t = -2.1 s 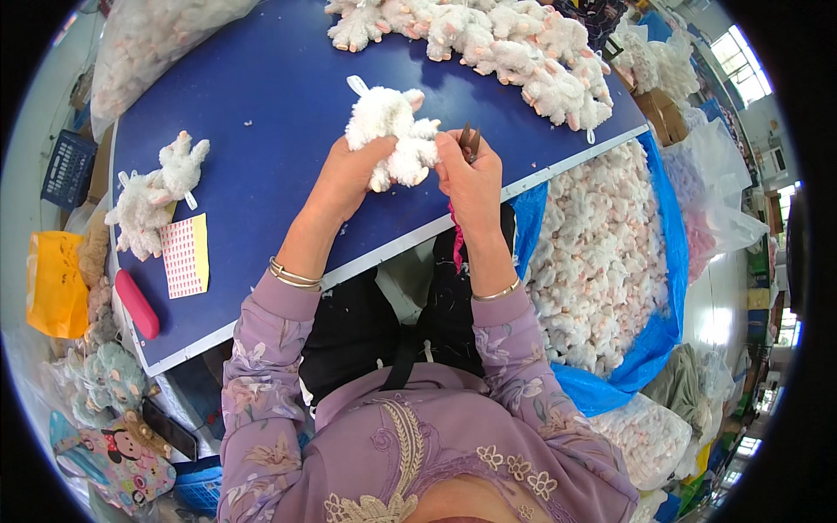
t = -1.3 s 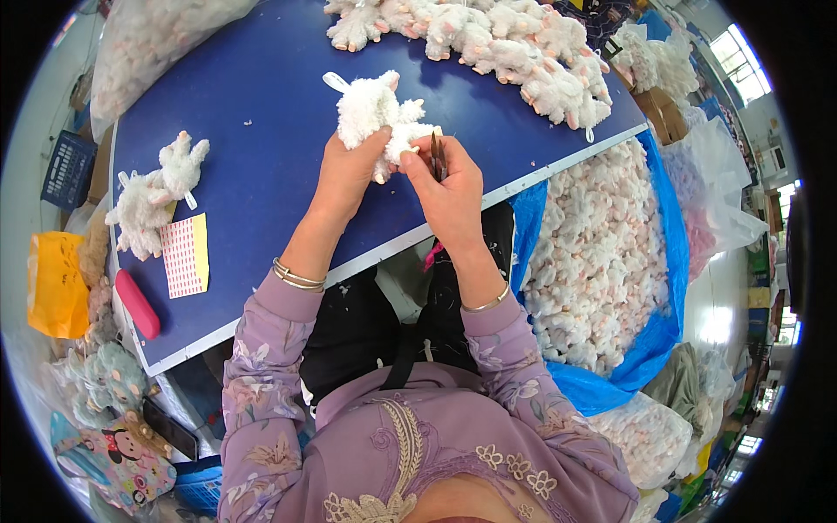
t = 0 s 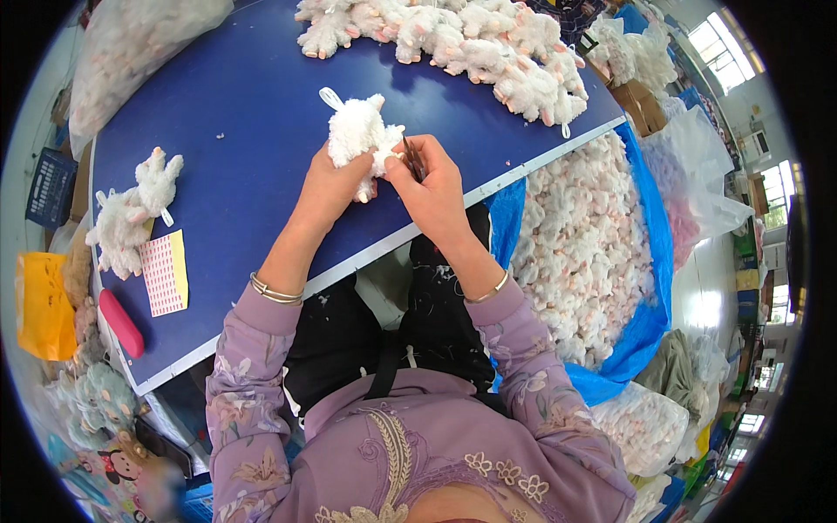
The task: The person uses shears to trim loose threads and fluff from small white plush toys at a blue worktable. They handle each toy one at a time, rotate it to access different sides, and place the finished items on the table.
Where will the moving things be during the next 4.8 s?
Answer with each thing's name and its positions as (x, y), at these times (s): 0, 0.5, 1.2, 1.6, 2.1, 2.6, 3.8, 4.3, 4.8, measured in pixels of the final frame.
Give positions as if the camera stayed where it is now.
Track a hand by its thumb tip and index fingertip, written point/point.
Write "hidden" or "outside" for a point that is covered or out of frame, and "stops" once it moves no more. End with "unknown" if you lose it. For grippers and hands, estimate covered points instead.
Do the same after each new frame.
thread shears with pink cord: (412, 160) (415, 162) (469, 163) (455, 156) (585, 141) (456, 129) (423, 124) (446, 105) (433, 104)
white plush lamb: (362, 139) (365, 139) (377, 139) (393, 166) (690, 223) hidden hidden hidden hidden
white plush lamb: (528, 89) (528, 89) (528, 89) (528, 89) (528, 89) (414, 113) (371, 170) (390, 137) (374, 151)
white plush lamb: hidden hidden hidden hidden hidden (479, 97) (448, 104) stops
left hand: (372, 153)/(371, 144) (374, 152)/(374, 145) (359, 135)/(375, 139) (383, 162)/(391, 157) (371, 151)/(384, 155) (357, 138)/(361, 133) (355, 138)/(374, 155) (386, 175)/(371, 119) (373, 156)/(380, 144)
right hand: (389, 160)/(397, 156) (393, 161)/(397, 162) (433, 165)/(444, 156) (423, 162)/(424, 155) (580, 128)/(574, 121) (442, 137)/(444, 123) (395, 133)/(399, 130) (420, 112)/(418, 122) (410, 105)/(405, 118)

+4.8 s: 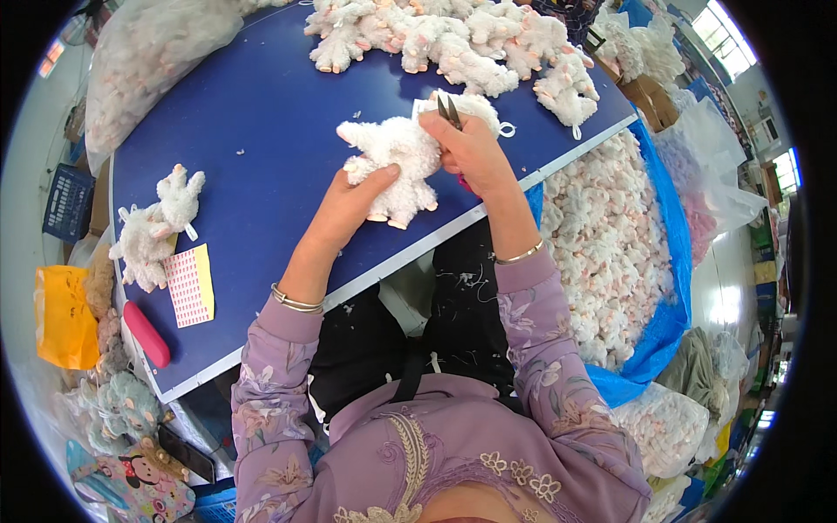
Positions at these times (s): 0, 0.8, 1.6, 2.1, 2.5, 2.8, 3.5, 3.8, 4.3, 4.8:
thread shears with pink cord: (450, 115) (476, 116) (429, 173) (413, 193) (399, 194) (393, 207) (455, 169) (461, 163) (488, 140) (453, 122)
white plush lamb: (395, 163) (374, 145) (356, 140) (345, 138) (344, 146) (343, 145) (380, 152) (388, 151) (629, 169) hidden
white plush lamb: (473, 112) (473, 112) (473, 112) (473, 112) (473, 112) (473, 112) (473, 112) (473, 112) (453, 119) (401, 158)
left hand: (394, 168)/(401, 156) (375, 149)/(383, 136) (367, 141)/(369, 124) (362, 136)/(357, 116) (364, 141)/(361, 123) (355, 133)/(356, 113) (339, 134)/(368, 129) (348, 134)/(370, 142) (368, 139)/(381, 138) (414, 182)/(401, 160)
right hand: (428, 117)/(423, 129) (449, 110)/(438, 120) (400, 170)/(408, 156) (383, 188)/(392, 176) (378, 194)/(388, 181) (380, 211)/(386, 196) (415, 171)/(423, 170) (434, 163)/(437, 156) (472, 143)/(486, 120) (430, 129)/(436, 147)

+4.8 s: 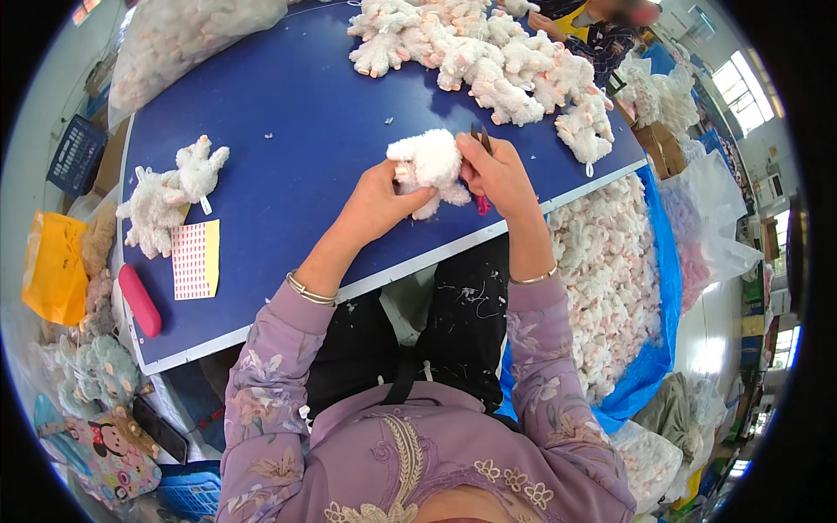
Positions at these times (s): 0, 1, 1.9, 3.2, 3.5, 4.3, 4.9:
thread shears with pink cord: (480, 141) (440, 186) (482, 167) (499, 162) (519, 151) (501, 156) (520, 143)
white plush lamb: (429, 167) (393, 139) (413, 144) (430, 157) (442, 152) (436, 164) (431, 170)
left hand: (434, 193)/(423, 170) (393, 145)/(403, 159) (415, 164)/(420, 171) (397, 163)/(403, 160) (407, 167)/(403, 169) (426, 178)/(420, 151) (421, 178)/(419, 161)
right hand: (458, 144)/(460, 163) (407, 186)/(427, 172) (454, 161)/(454, 155) (476, 157)/(465, 161) (489, 145)/(486, 152) (475, 155)/(469, 151) (491, 137)/(489, 153)

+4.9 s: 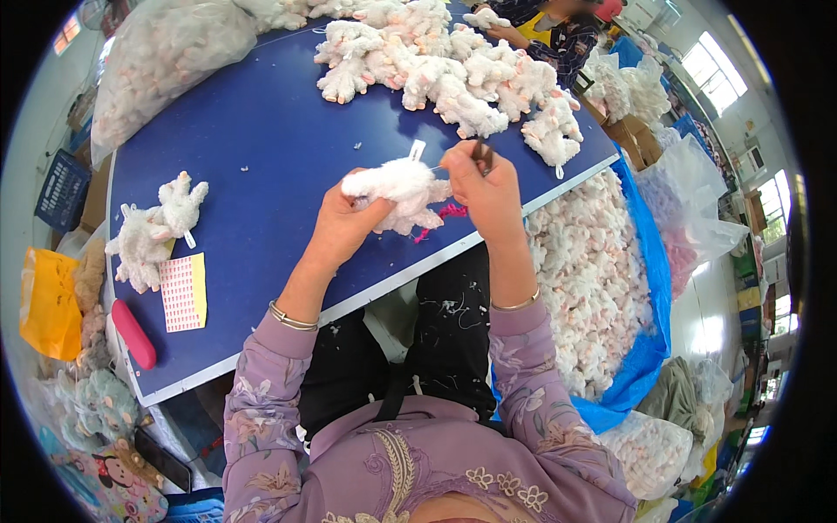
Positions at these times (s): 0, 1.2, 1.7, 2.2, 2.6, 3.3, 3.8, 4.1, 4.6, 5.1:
thread shears with pink cord: (481, 156) (449, 208) (442, 205) (445, 205) (447, 202) (463, 166) (454, 180) (431, 201) (432, 187) (436, 174)
white plush lamb: (398, 191) (386, 179) (387, 179) (390, 182) (391, 183) (383, 195) (378, 193) (371, 190) (383, 193) (390, 211)
left hand: (390, 199)/(388, 183) (378, 193)/(374, 169) (379, 198)/(375, 173) (380, 202)/(375, 175) (383, 201)/(378, 176) (355, 168)/(371, 174) (345, 164)/(369, 166) (338, 162)/(364, 163) (367, 176)/(374, 179) (377, 181)/(395, 181)
right hand: (452, 153)/(452, 169) (444, 184)/(437, 210) (432, 180)/(428, 208) (434, 181)/(433, 210) (443, 176)/(438, 205) (455, 158)/(446, 173) (428, 181)/(424, 189) (395, 218)/(405, 212) (402, 196)/(403, 185) (411, 178)/(401, 176)

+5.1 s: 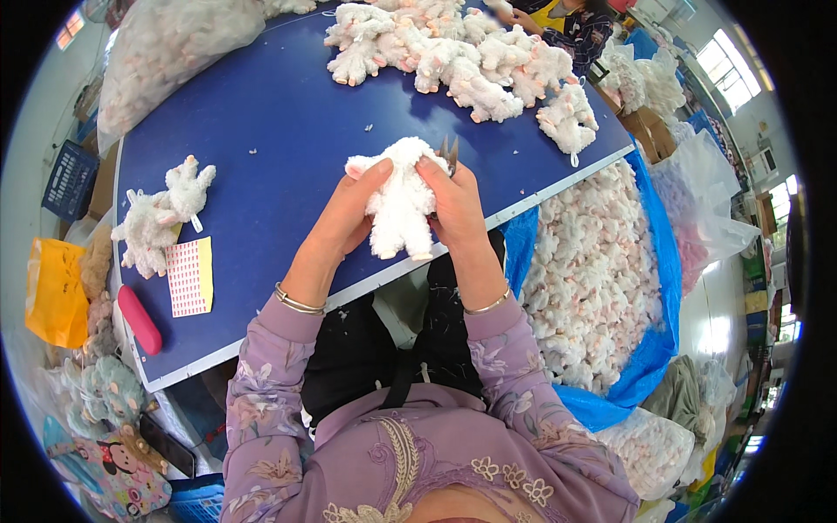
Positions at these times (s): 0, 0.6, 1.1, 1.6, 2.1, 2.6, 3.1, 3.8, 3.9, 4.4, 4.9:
thread shears with pink cord: (449, 157) (458, 161) (449, 153) (443, 177) (583, 161) (404, 121) (393, 136) (461, 113) (458, 120) (575, 183) (547, 158)
white plush lamb: (402, 194) (413, 192) (409, 184) (401, 173) (641, 111) hidden hidden hidden hidden hidden hidden
white plush lamb: hidden hidden hidden (490, 96) (490, 96) (490, 96) (490, 96) (490, 96) (490, 96) (559, 154) (532, 141)
heap of white plush lambs: (447, 50) (447, 50) (447, 50) (447, 50) (447, 50) (447, 50) (442, 66) (452, 72) (456, 71) (482, 81) (475, 75)
left hand: (388, 162)/(407, 164) (406, 193)/(415, 172) (402, 204)/(413, 176) (395, 179)/(397, 159) (369, 146)/(376, 134) (318, 26)/(316, 32) (407, 27)/(408, 26) (429, 62)/(405, 44) (422, 50)/(399, 28) (340, 172)/(311, 135) (397, 170)/(383, 133)
right hand: (423, 160)/(413, 159) (436, 169)/(424, 164) (430, 157)/(416, 157) (420, 181)/(419, 179) (573, 133)/(541, 114) (399, 114)/(398, 123) (390, 134)/(389, 141) (447, 119)/(443, 133) (444, 126)/(442, 137) (563, 166)/(558, 164) (536, 154)/(538, 149)

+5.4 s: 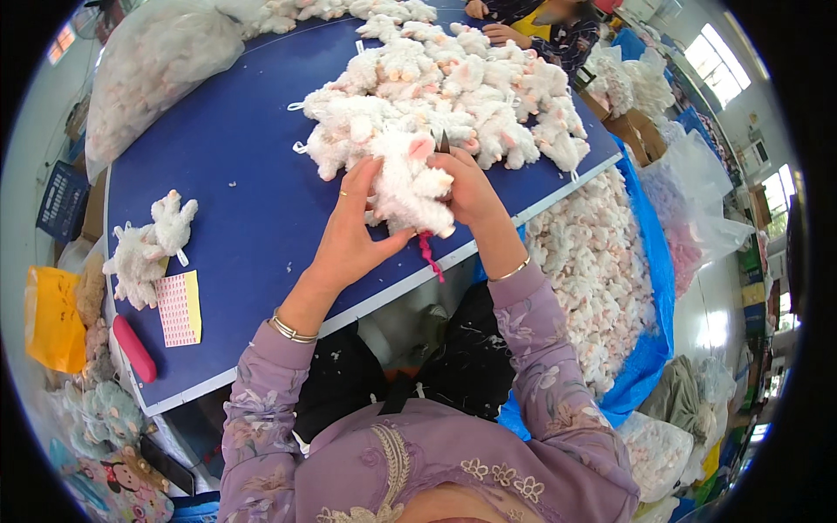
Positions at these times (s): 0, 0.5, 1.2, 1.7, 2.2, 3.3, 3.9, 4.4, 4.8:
thread shears with pink cord: (443, 146) (415, 160) (418, 169) (425, 178) (409, 176) (406, 178) (388, 179) (385, 178) (385, 187)
white plush lamb: (409, 186) (383, 182) (383, 185) (388, 192) (382, 194) (379, 197) (387, 199) (389, 201) (381, 209)
left hand: (402, 232)/(378, 161) (371, 207)/(372, 182) (351, 187)/(354, 190) (365, 189)/(369, 191) (361, 195)/(355, 191) (363, 195)/(362, 200) (367, 200)/(363, 201) (369, 203)/(366, 201) (358, 193)/(364, 205)
right hand: (427, 157)/(412, 154) (398, 162)/(387, 168) (401, 170)/(391, 179) (405, 172)/(399, 162) (390, 183)/(391, 169) (387, 185)/(390, 168) (374, 169)/(374, 180) (382, 177)/(377, 180) (376, 192)/(371, 184)

